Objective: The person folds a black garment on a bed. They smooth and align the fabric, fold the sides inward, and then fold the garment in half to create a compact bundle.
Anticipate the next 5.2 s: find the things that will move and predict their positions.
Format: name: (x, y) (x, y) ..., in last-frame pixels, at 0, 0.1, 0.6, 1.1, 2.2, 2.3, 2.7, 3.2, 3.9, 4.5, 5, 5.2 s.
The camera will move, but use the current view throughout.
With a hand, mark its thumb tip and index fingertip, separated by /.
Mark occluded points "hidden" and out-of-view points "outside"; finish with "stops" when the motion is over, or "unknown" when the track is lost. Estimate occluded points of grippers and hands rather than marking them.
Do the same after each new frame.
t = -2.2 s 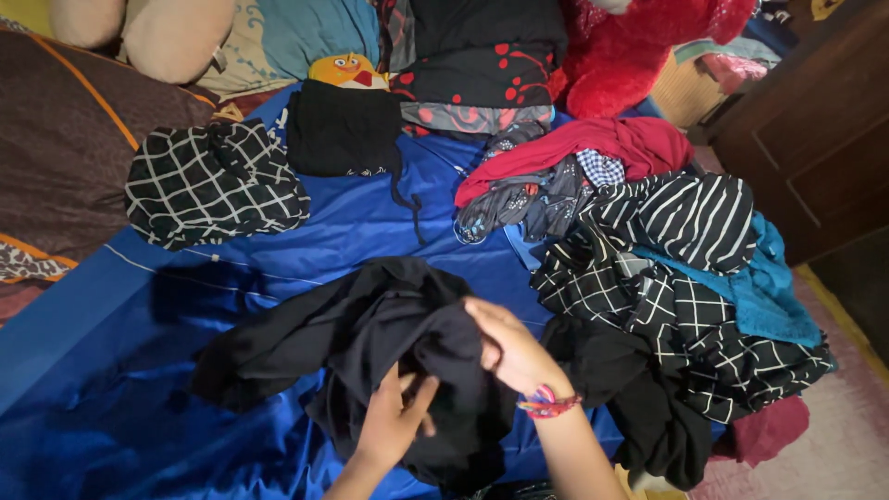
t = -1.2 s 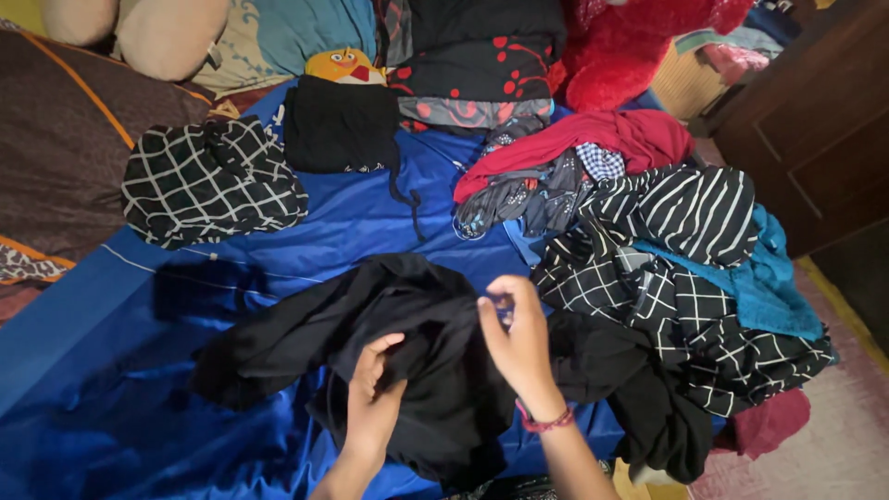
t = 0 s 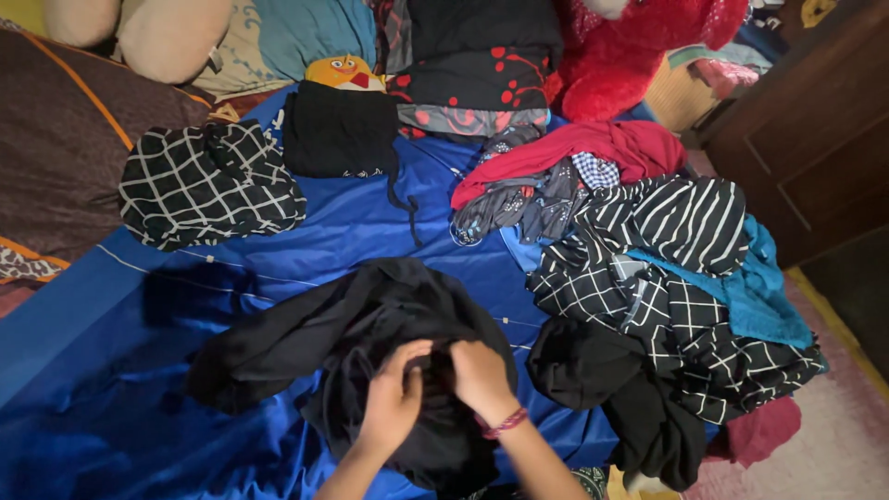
left hand: (412, 372)/(429, 346) (407, 376)/(420, 358) (437, 368)/(412, 326) (383, 347)/(388, 353) (383, 352)/(392, 322) (399, 354)/(396, 321) (385, 380)/(391, 344) (285, 361)/(273, 351) (395, 380)/(412, 365) (421, 401)/(414, 385) (337, 365)/(354, 358) (309, 372)/(330, 361)
right hand: (456, 362)/(454, 364) (440, 370)/(440, 363) (458, 336)/(470, 337) (501, 302)/(495, 294) (439, 345)/(448, 304) (422, 369)/(440, 318) (505, 300)/(499, 301) (441, 291)/(440, 238) (487, 350)/(489, 353) (512, 309)/(504, 256) (466, 378)/(471, 341) (485, 363)/(489, 366)

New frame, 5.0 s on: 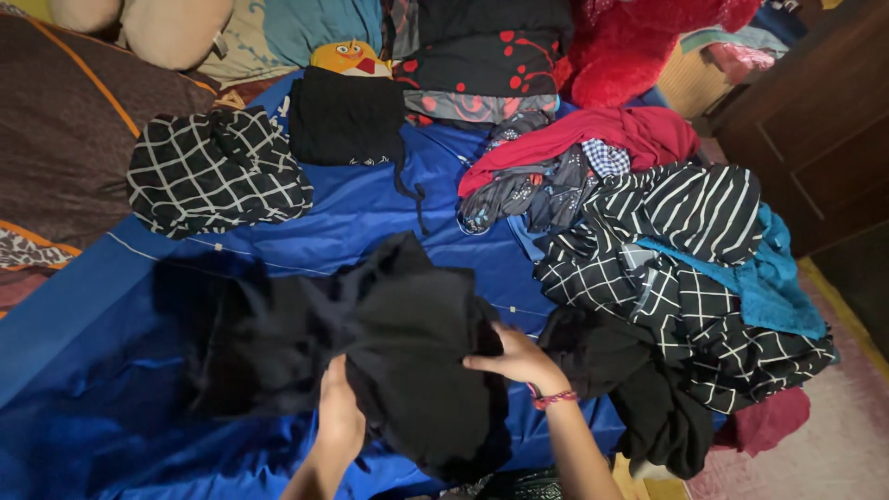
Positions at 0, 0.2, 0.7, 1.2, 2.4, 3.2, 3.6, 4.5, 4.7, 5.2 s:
long black garment: (372, 350) (370, 349) (392, 344) (375, 351) (369, 356) (386, 373) (389, 373) (403, 355) (394, 360) (391, 357)
left hand: (342, 350)/(359, 344) (314, 356)/(335, 346) (327, 353)/(355, 338) (426, 369)/(406, 329) (360, 344)/(390, 337) (375, 347)/(425, 336) (389, 368)/(371, 346) (403, 327)/(385, 295) (402, 331)/(384, 314) (368, 330)/(385, 327)
right hand: (469, 364)/(475, 328) (489, 349)/(492, 352) (557, 263)/(542, 252) (450, 319)/(440, 282) (455, 367)/(455, 296) (448, 346)/(459, 353) (452, 338)/(461, 346) (459, 254)/(464, 205) (423, 300)/(386, 286) (445, 324)/(440, 273)

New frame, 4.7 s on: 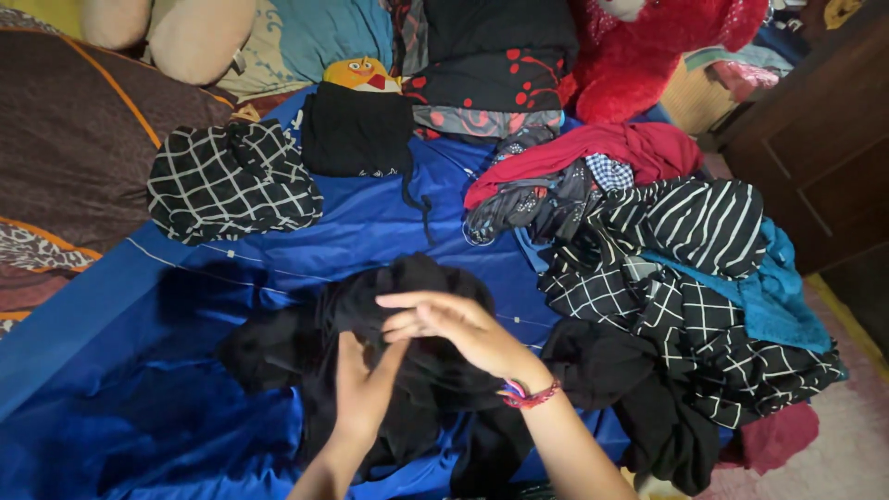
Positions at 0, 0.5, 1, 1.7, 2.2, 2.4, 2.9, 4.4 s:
long black garment: (396, 364) (395, 362) (425, 251) (409, 292) (412, 291) (415, 293) (535, 247) (361, 285)
left hand: (404, 335)/(387, 319) (371, 335)/(388, 332) (369, 250)/(356, 210) (349, 296)/(328, 296) (361, 305)/(370, 275) (383, 325)/(410, 292) (488, 328)/(493, 317) (233, 345)/(231, 346)
right hand: (422, 303)/(387, 290) (449, 330)/(444, 280) (535, 153)/(575, 100) (485, 299)/(495, 284) (537, 251)/(534, 242) (544, 272)/(510, 280) (599, 215)/(566, 203) (418, 232)/(427, 202)

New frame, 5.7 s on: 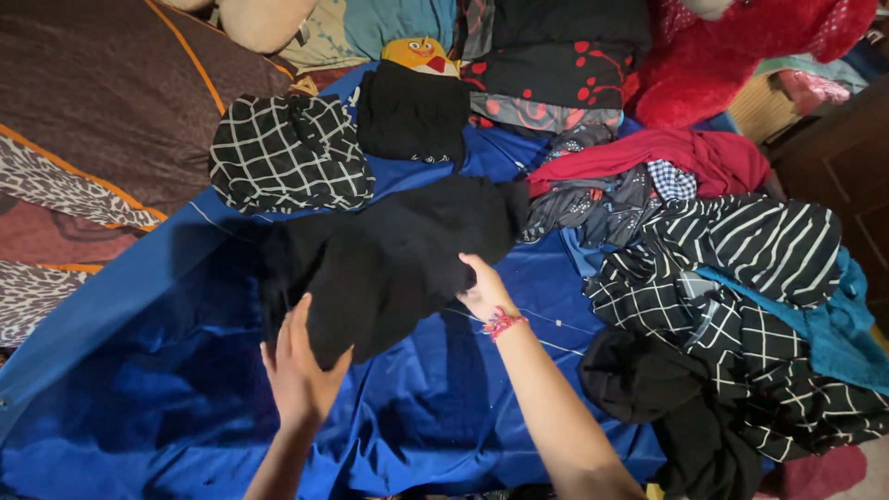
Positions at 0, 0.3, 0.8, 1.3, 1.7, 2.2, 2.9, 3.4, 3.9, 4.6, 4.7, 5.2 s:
long black garment: (389, 267) (375, 269) (378, 268) (381, 270) (387, 270) (452, 309) (448, 310) (454, 310) (491, 311) (578, 272) (532, 288) (368, 305)
left hand: (348, 349)/(307, 299) (390, 344)/(353, 289) (336, 352)/(338, 322) (324, 346)/(327, 328) (349, 359)/(350, 344) (414, 381)/(400, 385) (374, 341)/(369, 320) (359, 370)/(353, 354) (422, 403)/(443, 357) (547, 370)/(590, 332) (490, 353)/(522, 308) (196, 383)/(156, 354)
right hand: (460, 290)/(456, 256) (388, 262)/(396, 257) (447, 199)/(462, 217) (462, 235)/(467, 242) (529, 199)/(523, 211) (592, 286)/(621, 285) (633, 318)/(648, 296) (335, 282)/(356, 252) (405, 274)/(408, 242) (657, 217)/(661, 187) (552, 200)/(564, 170) (257, 212)/(242, 191)

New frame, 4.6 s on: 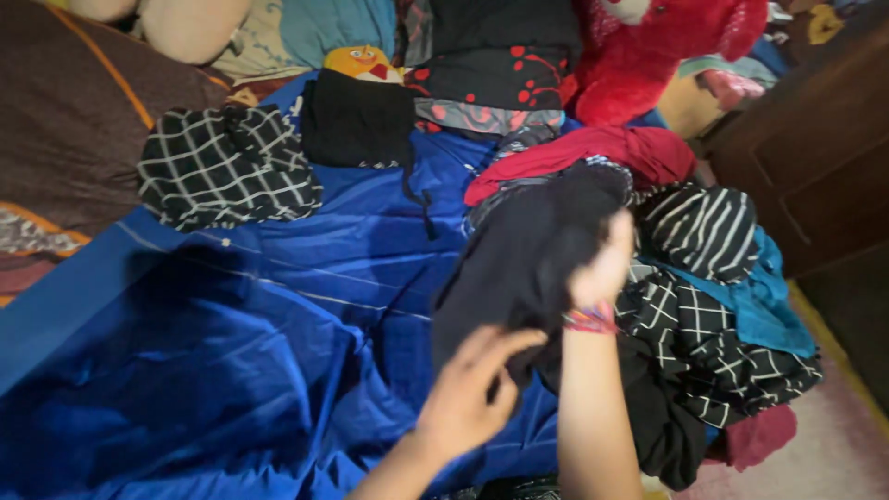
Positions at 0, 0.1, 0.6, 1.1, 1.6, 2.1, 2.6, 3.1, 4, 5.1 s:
long black garment: (521, 278) (478, 297) (313, 329) (315, 326) (314, 325) (308, 322) (297, 338) (296, 334) (308, 328) (298, 327)
left hand: (495, 379)/(533, 338) (439, 368)/(468, 319) (120, 434)/(67, 408) (381, 372)/(371, 331) (384, 381)/(381, 374) (448, 367)/(457, 345) (422, 365)/(414, 315) (417, 353)/(411, 316) (350, 357)/(348, 302) (394, 374)/(364, 320)
right hand: (592, 219)/(593, 190) (493, 208)/(503, 179) (178, 241)/(163, 219) (480, 289)/(506, 270) (453, 297)/(456, 286) (554, 278)/(569, 268) (457, 304)/(461, 304) (475, 263)/(478, 262) (520, 271)/(512, 262) (467, 267)/(502, 221)

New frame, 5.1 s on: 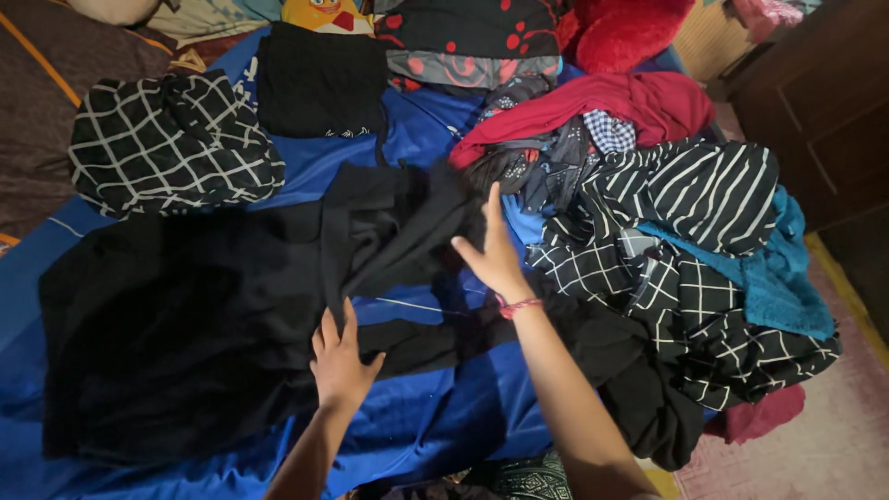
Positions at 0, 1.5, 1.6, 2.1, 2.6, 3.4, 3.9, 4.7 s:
left hand: (381, 358)/(346, 303) (388, 361)/(357, 308) (384, 357)/(355, 306) (384, 367)/(360, 315) (387, 373)/(362, 311) (392, 373)/(372, 319) (410, 344)/(404, 314) (393, 311)/(390, 286)
right hand: (454, 244)/(492, 192) (477, 318)/(474, 310) (479, 297)/(480, 264) (449, 283)/(434, 272) (521, 277)/(527, 242) (566, 339)/(544, 332) (504, 250)/(501, 244) (470, 247)/(466, 227)

